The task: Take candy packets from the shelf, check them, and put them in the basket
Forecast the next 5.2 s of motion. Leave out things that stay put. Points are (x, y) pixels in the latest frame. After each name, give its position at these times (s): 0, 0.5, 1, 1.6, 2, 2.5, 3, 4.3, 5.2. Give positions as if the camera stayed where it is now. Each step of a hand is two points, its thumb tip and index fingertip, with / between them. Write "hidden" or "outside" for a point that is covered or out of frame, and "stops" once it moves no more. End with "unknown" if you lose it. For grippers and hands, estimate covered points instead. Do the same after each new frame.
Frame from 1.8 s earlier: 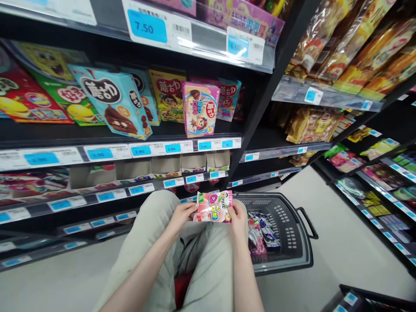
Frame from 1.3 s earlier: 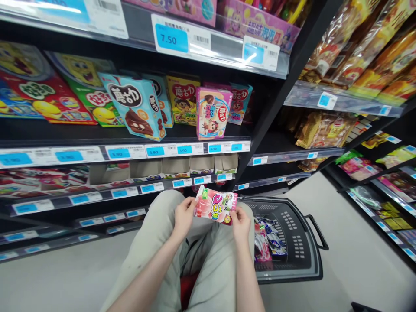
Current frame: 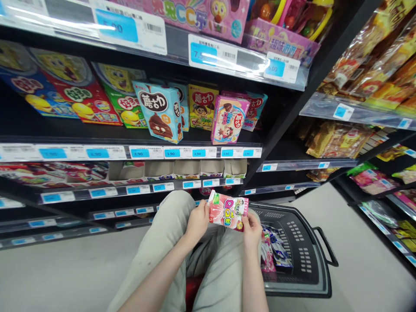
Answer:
left hand: (207, 204)/(209, 209) (206, 204)/(207, 211) (207, 205)/(206, 213) (209, 205)/(210, 210) (211, 205)/(212, 211) (225, 227)/(227, 212) (225, 217)/(223, 204) (220, 221)/(220, 219) (218, 209)/(221, 210)
right hand: (243, 215)/(242, 214) (241, 216)/(241, 214) (241, 215)/(240, 214) (243, 216)/(241, 213) (243, 215)/(242, 213) (249, 215)/(247, 211) (227, 215)/(230, 208) (228, 218)/(227, 213) (225, 218)/(225, 212)

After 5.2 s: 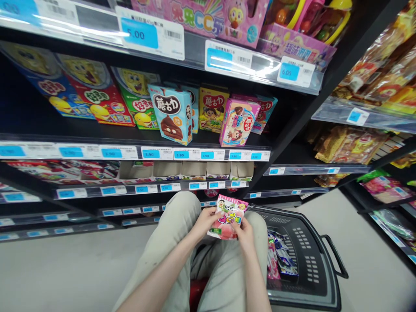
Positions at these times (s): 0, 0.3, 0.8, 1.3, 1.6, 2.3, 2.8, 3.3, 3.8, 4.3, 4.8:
left hand: (224, 212)/(227, 213) (224, 212)/(226, 213) (221, 209)/(225, 209) (220, 207)/(222, 208) (220, 208)/(222, 208) (229, 223)/(231, 217) (229, 223)/(229, 218) (228, 218)/(227, 217) (228, 218)/(228, 215) (228, 218)/(224, 220) (228, 224)/(227, 212)

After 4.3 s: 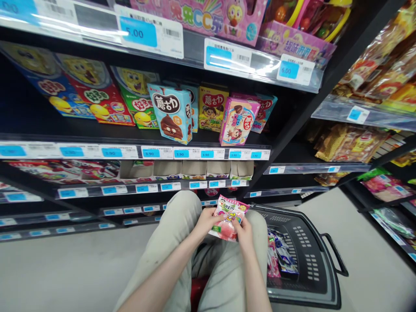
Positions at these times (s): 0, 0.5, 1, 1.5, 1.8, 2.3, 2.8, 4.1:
pink peach gummy candy packet: (228, 218) (228, 211) (228, 212) (228, 211) (228, 210) (229, 212) stops
left hand: (228, 216)/(225, 219) (228, 223)/(227, 210) (228, 223)/(227, 211) (228, 227)/(227, 210) (229, 228)/(226, 210) (227, 218)/(227, 209) (228, 218)/(226, 213) (227, 215)/(226, 213)

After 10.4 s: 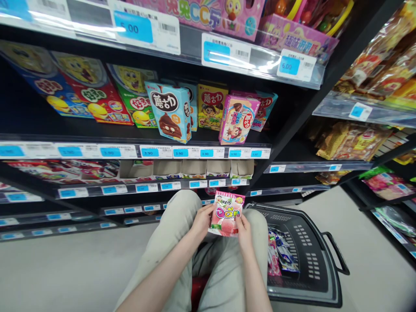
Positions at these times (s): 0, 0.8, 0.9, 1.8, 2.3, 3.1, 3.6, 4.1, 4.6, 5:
left hand: (219, 204)/(220, 206) (227, 214)/(228, 210) (227, 214)/(229, 210) (225, 210)/(228, 209) (227, 214)/(227, 208) (228, 219)/(227, 210) stops

